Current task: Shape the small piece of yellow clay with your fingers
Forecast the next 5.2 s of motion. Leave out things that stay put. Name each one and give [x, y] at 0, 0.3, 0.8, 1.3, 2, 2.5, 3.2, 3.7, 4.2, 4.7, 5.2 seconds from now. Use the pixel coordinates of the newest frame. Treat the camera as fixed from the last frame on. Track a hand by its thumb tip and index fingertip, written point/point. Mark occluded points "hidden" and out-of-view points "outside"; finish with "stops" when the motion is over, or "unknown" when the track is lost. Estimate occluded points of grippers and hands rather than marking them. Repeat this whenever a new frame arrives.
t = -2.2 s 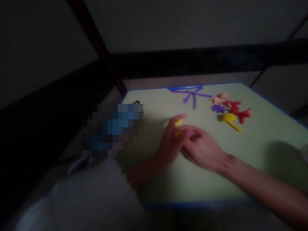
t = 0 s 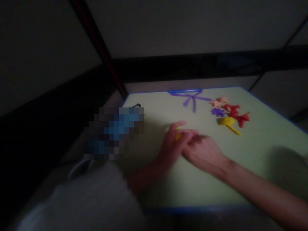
left hand: [190, 131]/[186, 123] [191, 135]/[188, 122] [189, 131]/[186, 123] [192, 134]/[188, 121] [189, 131]/[188, 122] [191, 132]/[188, 124] [194, 137]/[191, 125] [191, 130]/[185, 121] [191, 132]/[189, 124] [189, 129]/[186, 121] [190, 132]/[188, 124]
right hand: [188, 145]/[181, 143] [183, 149]/[181, 147] [188, 143]/[181, 140] [183, 147]/[181, 146] [182, 149]/[180, 147] [184, 147]/[181, 146] [189, 145]/[183, 145] [184, 145]/[181, 143] [187, 146]/[183, 144] [184, 147]/[183, 147] [184, 148]/[181, 147]

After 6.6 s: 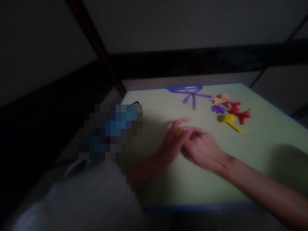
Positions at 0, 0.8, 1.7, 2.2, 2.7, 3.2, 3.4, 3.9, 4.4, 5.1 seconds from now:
right hand: [184, 142]/[181, 140] [181, 146]/[180, 148] [181, 146]/[178, 143] [182, 145]/[180, 143] [184, 143]/[181, 143] [184, 143]/[182, 140] [183, 144]/[180, 141] [181, 146]/[179, 145] [181, 147]/[180, 147] [181, 147]/[180, 149]

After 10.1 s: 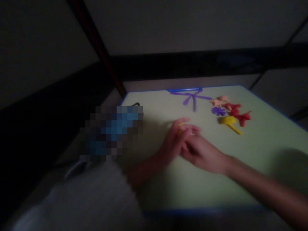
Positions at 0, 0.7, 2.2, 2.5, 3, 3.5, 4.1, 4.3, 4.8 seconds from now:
right hand: [182, 150]/[183, 153] [182, 149]/[179, 150] [181, 149]/[178, 147] [182, 148]/[180, 148] [182, 149]/[179, 146] [182, 148]/[180, 146] stops

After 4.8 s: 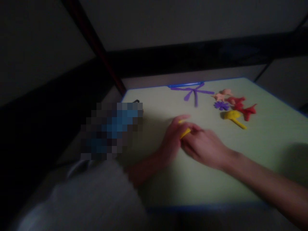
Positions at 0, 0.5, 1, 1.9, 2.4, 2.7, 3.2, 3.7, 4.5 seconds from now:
small piece of yellow clay: [184, 130] [183, 125] [181, 127] [186, 126] [188, 126] [183, 126] [183, 124] [186, 125] [187, 124]
left hand: [188, 125]/[190, 118] [189, 125]/[189, 117] [192, 126]/[196, 127] [191, 126]/[197, 129] [188, 124]/[194, 125] [193, 127]/[196, 126] [192, 127]/[197, 128] [190, 126]/[193, 128] [193, 129]/[194, 130]

